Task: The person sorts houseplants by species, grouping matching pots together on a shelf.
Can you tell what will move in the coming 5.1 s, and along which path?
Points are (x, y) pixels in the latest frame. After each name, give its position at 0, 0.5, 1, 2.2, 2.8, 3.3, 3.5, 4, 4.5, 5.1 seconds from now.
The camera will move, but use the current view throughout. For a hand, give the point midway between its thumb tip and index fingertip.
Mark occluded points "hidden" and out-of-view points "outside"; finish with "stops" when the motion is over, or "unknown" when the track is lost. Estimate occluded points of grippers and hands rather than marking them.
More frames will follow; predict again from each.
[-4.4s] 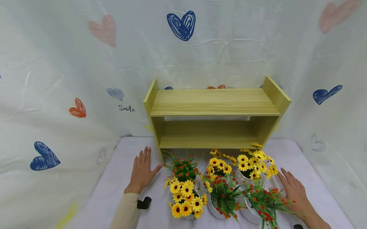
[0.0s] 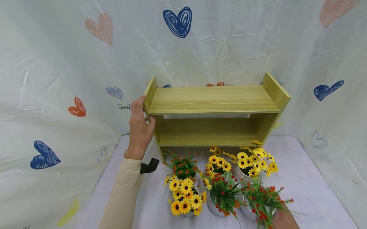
red-flowered plant in ribbed white pot: hidden (265, 204) (278, 202) (255, 156) (247, 126) (251, 85) (253, 78) (251, 77) (254, 78) (258, 78)

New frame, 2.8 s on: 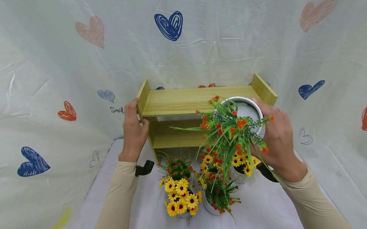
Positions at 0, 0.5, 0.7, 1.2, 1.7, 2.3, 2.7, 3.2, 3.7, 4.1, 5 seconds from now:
red-flowered plant in ribbed white pot: (238, 124) (240, 85) (241, 79) (240, 78) (243, 79) (246, 79) stops
right hand: (247, 118) (242, 86) (242, 83) (243, 80) (247, 79) (253, 80) (260, 89) (276, 124) (278, 154) (271, 167) (248, 175)

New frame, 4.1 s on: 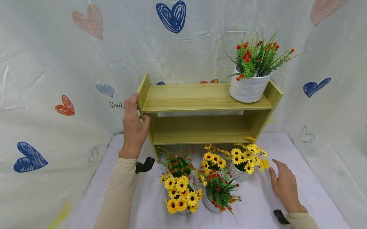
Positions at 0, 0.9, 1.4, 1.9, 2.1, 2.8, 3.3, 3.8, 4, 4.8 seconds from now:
yellow daisies in faceted white pot: (246, 162) (246, 162) (246, 162) (247, 161) (247, 161) (249, 163) (253, 165) (256, 164) (256, 162) (241, 138)
right hand: (274, 166) (249, 174) (245, 170) (244, 169) (244, 169) (244, 171) (247, 171) (249, 167) (248, 165) (236, 143)

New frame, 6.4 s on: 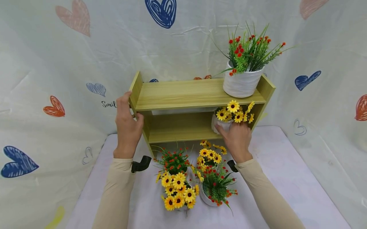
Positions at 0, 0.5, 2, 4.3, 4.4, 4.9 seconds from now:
yellow daisies in faceted white pot: (228, 118) (245, 115) stops
red-flowered plant in smooth round white pot: (216, 187) (216, 187) (215, 188) (210, 121) (208, 115) (202, 84)
right hand: (223, 132) (231, 143) (216, 194) (211, 129) unknown

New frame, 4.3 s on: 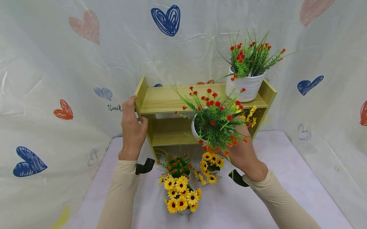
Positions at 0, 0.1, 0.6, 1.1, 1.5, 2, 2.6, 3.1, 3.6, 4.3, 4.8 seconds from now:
red-flowered plant in smooth round white pot: (212, 124) (211, 118) (204, 89) (204, 79) stops

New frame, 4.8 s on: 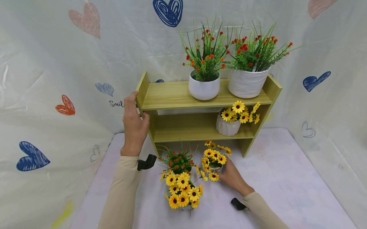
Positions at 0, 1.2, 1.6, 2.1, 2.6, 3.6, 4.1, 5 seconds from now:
yellow daisies in white pot with twine bow: (214, 160) (216, 167) (216, 164) (213, 155) (204, 138) (198, 121) stops
right hand: (216, 165) (215, 169) (217, 165) (216, 155) (204, 141) (198, 126) (200, 124) (204, 181)

